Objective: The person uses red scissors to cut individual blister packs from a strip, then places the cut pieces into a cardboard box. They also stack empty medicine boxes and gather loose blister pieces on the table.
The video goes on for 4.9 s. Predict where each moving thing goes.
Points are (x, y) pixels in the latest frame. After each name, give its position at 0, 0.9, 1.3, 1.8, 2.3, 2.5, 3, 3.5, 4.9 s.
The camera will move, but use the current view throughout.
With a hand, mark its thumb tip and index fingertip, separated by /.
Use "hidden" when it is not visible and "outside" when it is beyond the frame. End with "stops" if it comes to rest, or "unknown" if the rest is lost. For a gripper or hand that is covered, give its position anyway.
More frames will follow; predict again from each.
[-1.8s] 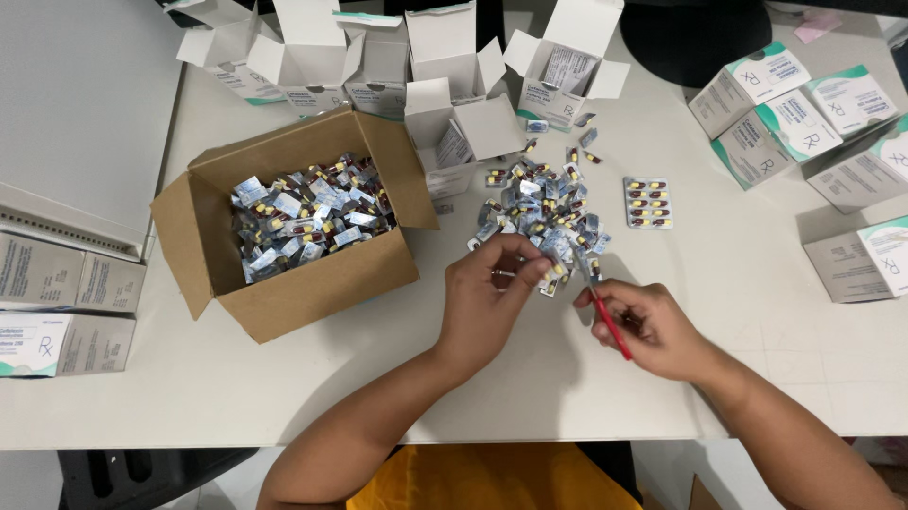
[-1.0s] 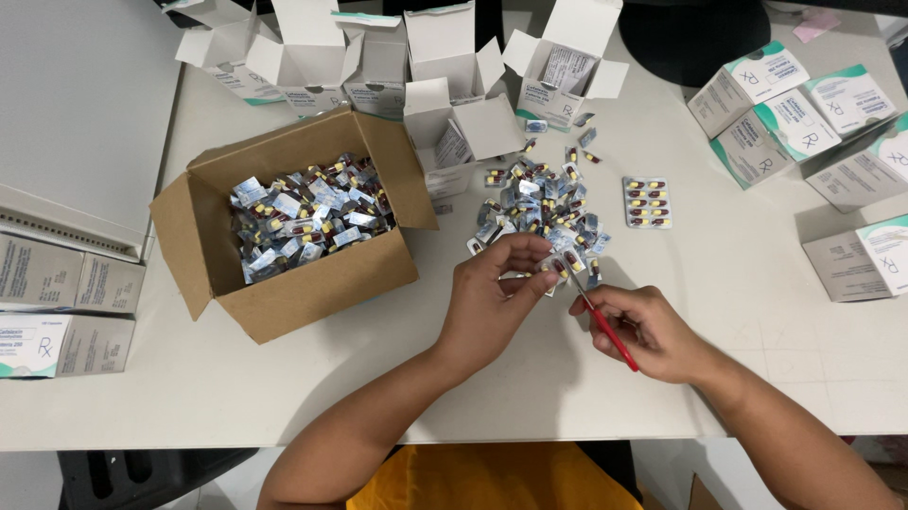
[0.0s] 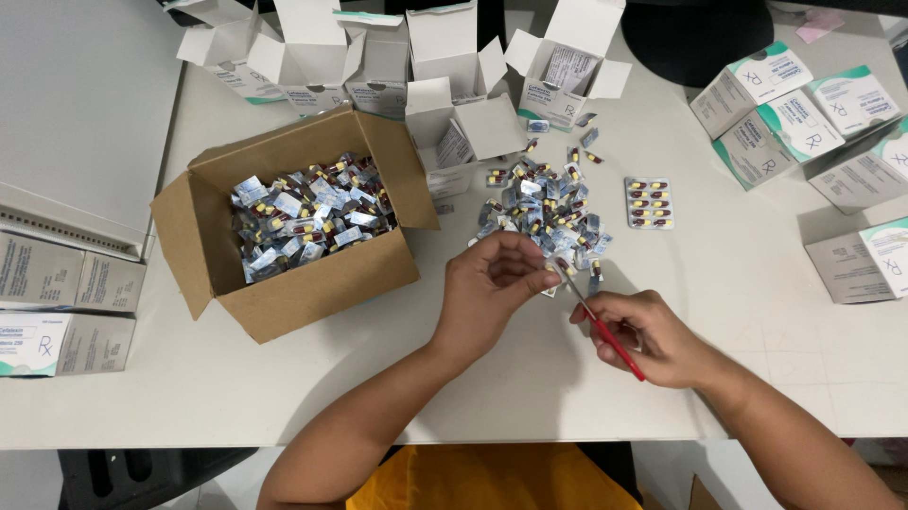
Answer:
red-handled scissors: (597, 324) (604, 292) (643, 274) (743, 224) (676, 315) (637, 342) (605, 341) (601, 336) (601, 331)
small capsule blister piece: (555, 269) (569, 237) hidden hidden hidden hidden hidden hidden hidden
full capsule blister pack: (650, 203) (650, 203) (650, 203) (700, 230) (616, 244) (578, 264) (566, 290) (562, 288) (582, 317)
left hand: (552, 275)/(537, 254) (570, 246)/(556, 231) (569, 254)/(561, 236) (674, 246)/(668, 205) (581, 246)/(570, 203) (550, 263)/(535, 226) (547, 292)/(536, 249) (544, 289)/(532, 248) (567, 316)/(540, 243)
right hand: (592, 346)/(576, 321) (601, 318)/(587, 294) (634, 274)/(625, 268) (725, 236)/(733, 221) (663, 325)/(656, 306) (627, 358)/(616, 340) (598, 363)/(584, 339) (601, 356)/(582, 335) (595, 353)/(587, 341)

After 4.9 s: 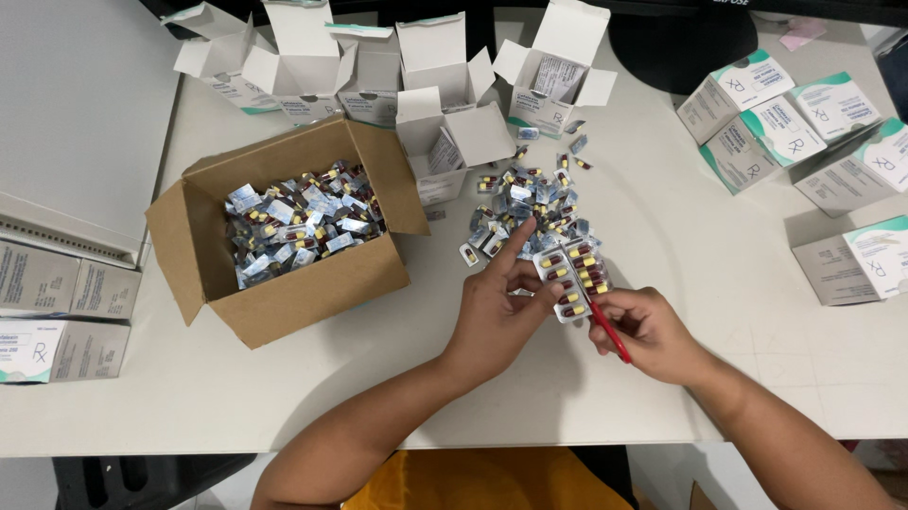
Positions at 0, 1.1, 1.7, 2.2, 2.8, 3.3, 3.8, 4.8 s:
red-handled scissors: (596, 310) (598, 319) (596, 318) (599, 322) (591, 328) (590, 330) (590, 329) (597, 316)
full capsule blister pack: (572, 279) (561, 267) (561, 267) (546, 259) (558, 273) (558, 273) (558, 273) (531, 251)
left hand: (559, 290)/(531, 218) (544, 272)/(547, 252) (547, 271)/(549, 252) (537, 267)/(534, 249) (552, 281)/(546, 261) (549, 281)/(544, 264) (549, 281)/(544, 263) (531, 262)/(522, 242)
right hand: (590, 333)/(582, 322) (589, 340)/(571, 315) (589, 337)/(572, 315) (591, 340)/(573, 318) (582, 350)/(566, 324) (582, 350)/(565, 326) (580, 352)/(565, 327) (586, 331)/(572, 311)

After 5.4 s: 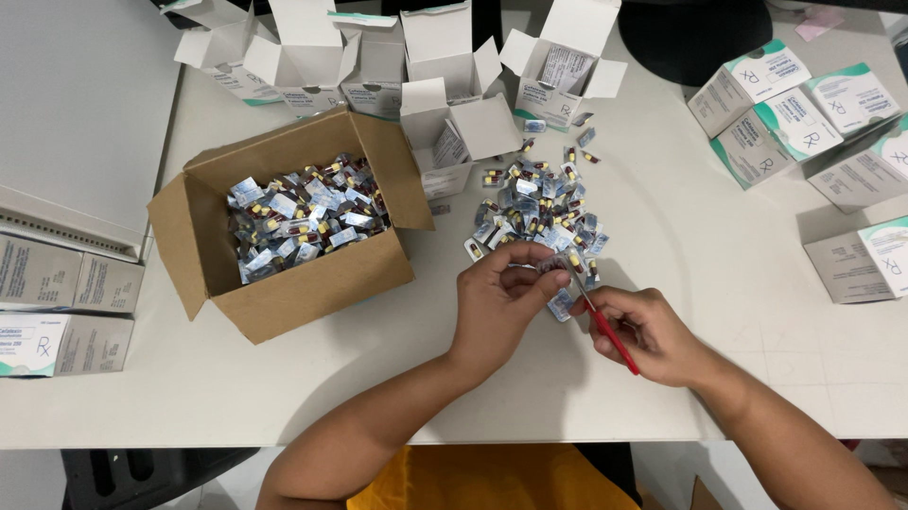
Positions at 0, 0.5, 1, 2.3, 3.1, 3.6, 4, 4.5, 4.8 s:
red-handled scissors: (600, 320) (595, 311) (598, 323) (630, 272) (606, 292) (600, 302) (598, 305) (604, 312) (605, 313)
half blister strip: (562, 303) (562, 303) (562, 303) (562, 303) (495, 233) (504, 226) (510, 231) (569, 259) (574, 263)
left hand: (561, 277)/(553, 258) (559, 276)/(551, 257) (551, 268)/(546, 248) (538, 285)/(555, 267) (503, 231)/(504, 230) (508, 230)/(498, 220) (504, 225)/(503, 220) (539, 257)/(538, 259) (544, 264)/(544, 269)
right hand: (588, 341)/(574, 316) (598, 331)/(579, 313) (591, 344)/(574, 318) (618, 289)/(605, 278) (596, 310)/(585, 293) (588, 318)/(581, 298) (586, 322)/(578, 300) (595, 333)/(581, 309) (596, 332)/(581, 308)

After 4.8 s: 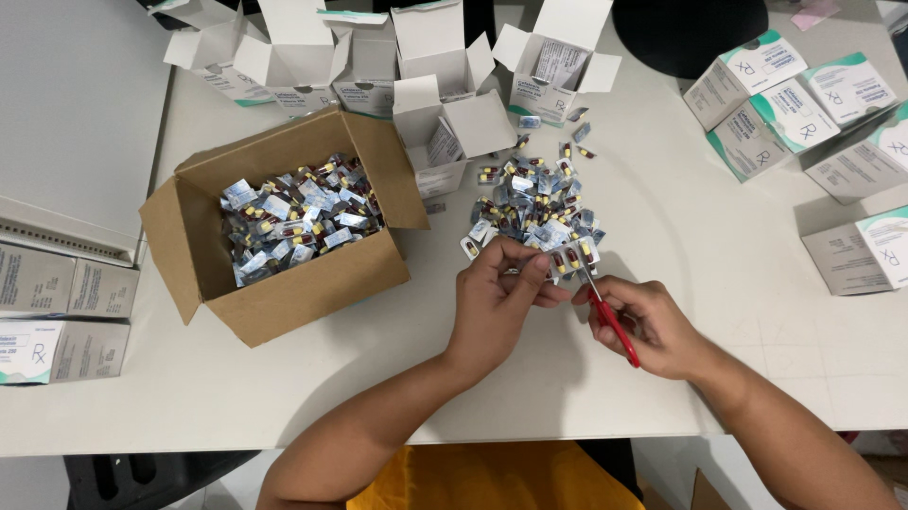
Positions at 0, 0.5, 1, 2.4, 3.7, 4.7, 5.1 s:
red-handled scissors: (603, 307) (605, 309) (605, 303) (595, 314) (592, 323) (589, 308) (650, 243)
half blister strip: (570, 258) (570, 258) (556, 258) (541, 243) (555, 260) (555, 267) hidden
left hand: (540, 259)/(540, 264) (542, 260)/(541, 262) (532, 256)/(533, 259) (523, 251)/(535, 238) (544, 266)/(540, 265) (548, 269)/(548, 270) (529, 259)/(517, 230)
right hand: (594, 327)/(578, 304) (593, 327)/(578, 302) (595, 326)/(580, 303) (587, 334)/(574, 312) (583, 339)/(569, 318) (596, 327)/(579, 311) (654, 261)/(643, 225)

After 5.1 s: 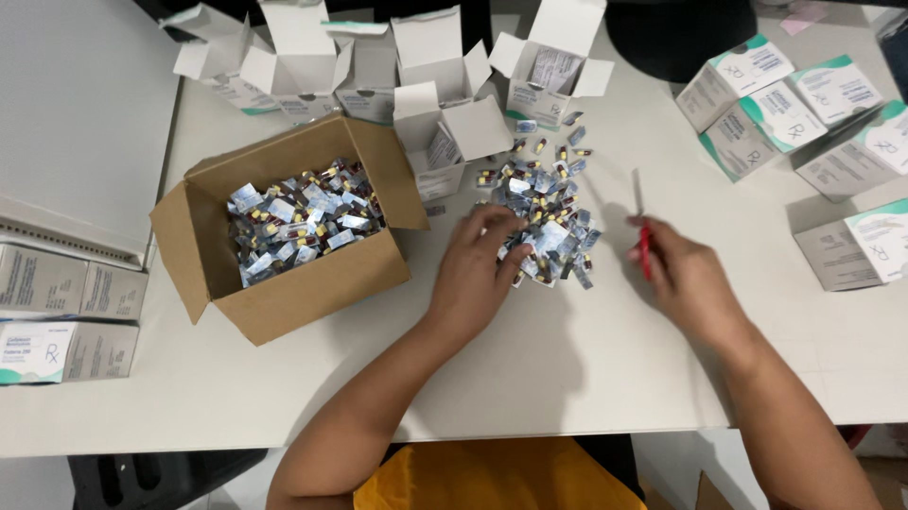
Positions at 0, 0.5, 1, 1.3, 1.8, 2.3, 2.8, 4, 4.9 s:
red-handled scissors: (644, 238) (684, 231) (670, 227) stops
open white medicine box: (440, 142) (440, 142) (479, 180) (461, 155) (373, 159) (359, 134) (386, 144) (419, 187) (343, 165)
bunch of cut blister pieces: (543, 215) (543, 215) (543, 215) (543, 215) (520, 222) (512, 238) (511, 243) (525, 234) (448, 260)
left hand: (526, 253)/(514, 226) (524, 248)/(491, 185) (461, 247)/(465, 225) (431, 234)/(437, 209) (363, 196)/(367, 172) (353, 189)/(355, 166) (376, 200)/(379, 176) (492, 280)/(451, 219) (425, 288)/(428, 240)
right hand: (648, 254)/(637, 220) (719, 258)/(706, 229) (557, 209)/(555, 171) (587, 130)/(552, 122) (516, 165)/(502, 147) (427, 206)/(422, 179) (475, 250)/(467, 217) (522, 145)/(520, 133) (109, 144)/(123, 159)

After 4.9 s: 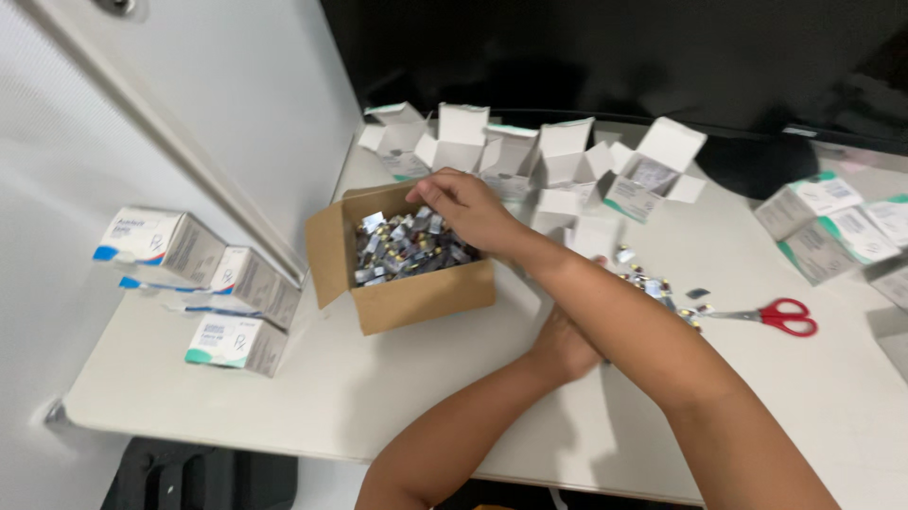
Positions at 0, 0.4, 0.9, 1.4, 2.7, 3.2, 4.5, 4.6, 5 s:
open white medicine box: (570, 224) (546, 220) (553, 227) stops
bunch of cut blister pieces: (655, 293) (655, 293) (666, 348) (681, 348) (578, 204) (438, 244) (443, 251) stops
few leftover blister pieces: hidden hidden hidden hidden (645, 292) (645, 292) (653, 321) stops
left hand: (631, 327)/(635, 288) (595, 282)/(599, 253) (571, 300)/(579, 277) (690, 400)/(655, 290) (607, 192)/(594, 184) (434, 215)/(433, 189) (691, 341)/(671, 263) (690, 338)/(670, 268) (700, 341)/(684, 279)
right hand: (419, 188)/(411, 200) (646, 231)/(630, 225) (673, 306)/(647, 289) (734, 315)/(711, 301) (614, 178)/(592, 178) (423, 197)/(415, 196) (680, 295)/(667, 278) (675, 300)/(678, 283) (685, 282)/(682, 274)

